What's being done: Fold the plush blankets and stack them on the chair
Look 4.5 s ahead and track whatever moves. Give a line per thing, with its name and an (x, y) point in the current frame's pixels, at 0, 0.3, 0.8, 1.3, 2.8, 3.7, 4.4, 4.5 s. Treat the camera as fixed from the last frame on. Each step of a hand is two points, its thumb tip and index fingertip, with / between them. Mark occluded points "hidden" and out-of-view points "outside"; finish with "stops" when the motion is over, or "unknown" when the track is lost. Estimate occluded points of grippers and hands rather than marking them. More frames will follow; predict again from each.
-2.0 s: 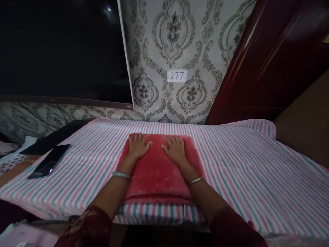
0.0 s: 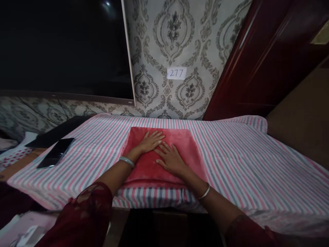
left hand: (161, 141)/(165, 136) (161, 142)/(165, 137) (165, 147)/(165, 138) (156, 165)/(153, 151) (148, 136)/(144, 130) (157, 144)/(155, 133) (144, 173)/(144, 159) (137, 178)/(137, 161)
right hand: (155, 160)/(154, 150) (156, 160)/(155, 151) (173, 184)/(166, 172) (171, 163)/(174, 150) (169, 136)/(170, 131) (178, 151)/(178, 141) (189, 179)/(187, 164) (193, 184)/(192, 166)

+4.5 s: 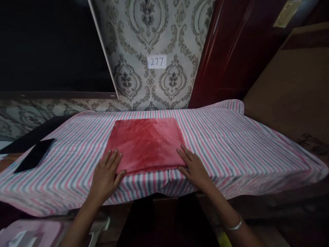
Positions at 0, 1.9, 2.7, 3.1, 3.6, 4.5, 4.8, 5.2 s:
red plush blanket: (145, 143) (156, 150) (157, 152) (157, 152) (155, 151) (153, 150) (153, 151) (154, 153)
left hand: (124, 169)/(123, 153) (137, 114)/(134, 108) (148, 131)/(145, 125) (128, 130)/(131, 129) unknown
right hand: (179, 166)/(177, 150) (179, 114)/(177, 111) (177, 126)/(178, 124) (176, 127)/(178, 124) (176, 127)/(178, 124) (176, 127)/(178, 123) (177, 125)/(181, 121) (183, 122)/(183, 123)

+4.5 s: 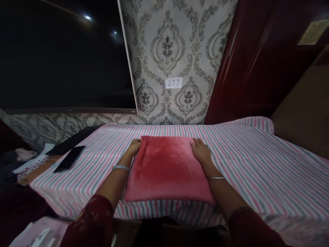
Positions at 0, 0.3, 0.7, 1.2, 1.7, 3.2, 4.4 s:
red plush blanket: (168, 165) (167, 166) (168, 168) (169, 168) (173, 168) (175, 164) (173, 164)
left hand: (150, 142)/(146, 143) (147, 137)/(146, 140) stops
right hand: (192, 142)/(194, 139) (194, 141)/(197, 137) (200, 138)/(200, 139) (205, 140)/(204, 141) (198, 137)/(200, 140) (226, 184)/(226, 184) (229, 187)/(222, 188)

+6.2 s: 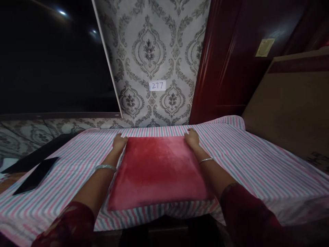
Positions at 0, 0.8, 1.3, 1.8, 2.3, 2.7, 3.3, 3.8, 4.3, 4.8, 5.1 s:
red plush blanket: (158, 169) (158, 169) (160, 171) (159, 168) (154, 146) (158, 173) (157, 174) (156, 171) (156, 170) (155, 170) (157, 172)
right hand: (182, 133)/(183, 131) (169, 140)/(170, 143) (177, 145)/(177, 142) (185, 134)/(182, 131) (202, 160)/(190, 150) (206, 185)/(203, 181) (197, 187)/(201, 191) (200, 184)/(204, 189) (197, 181)/(198, 182) (201, 179)/(202, 182) (177, 141)/(177, 132)

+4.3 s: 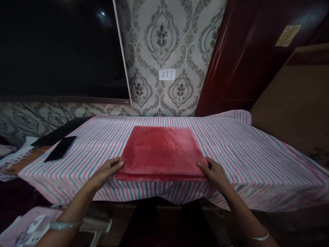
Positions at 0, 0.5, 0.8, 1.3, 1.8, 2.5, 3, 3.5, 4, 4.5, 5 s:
red plush blanket: (162, 152) (161, 152) (162, 154) (162, 154) (162, 154) (162, 154) (162, 155) (161, 157) stops
left hand: (124, 162)/(126, 164) (121, 156)/(122, 156) (150, 131)/(147, 124) (154, 135)/(148, 129) (154, 134)/(148, 128) (143, 143)/(145, 142) (138, 134)/(138, 134) (138, 131)/(138, 128) (137, 125)/(135, 126) (138, 126)/(134, 127) (140, 126)/(136, 126)
right hand: (198, 161)/(199, 164) (202, 161)/(202, 164) (183, 127)/(183, 120) (176, 134)/(178, 130) (176, 133)/(178, 130) (173, 149)/(172, 140) (174, 149)/(172, 140) (173, 149)/(172, 140) (188, 130)/(188, 128) (187, 128)/(188, 131) (191, 129)/(192, 133)

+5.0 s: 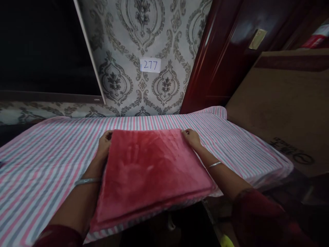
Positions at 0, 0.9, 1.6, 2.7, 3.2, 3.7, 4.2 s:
red plush blanket: (151, 169) (157, 165) (159, 167) stops
left hand: (121, 134)/(115, 133) (116, 166)/(116, 164) (106, 201)/(108, 200) (165, 180)/(157, 161) (158, 180)/(151, 161) (138, 174)/(136, 163) (144, 142)/(140, 134)
right hand: (182, 130)/(182, 134) (198, 166)/(200, 170) (209, 182)/(211, 185) (156, 150)/(153, 139) (154, 163)/(151, 148) (152, 187)/(147, 167) (146, 191)/(137, 170)

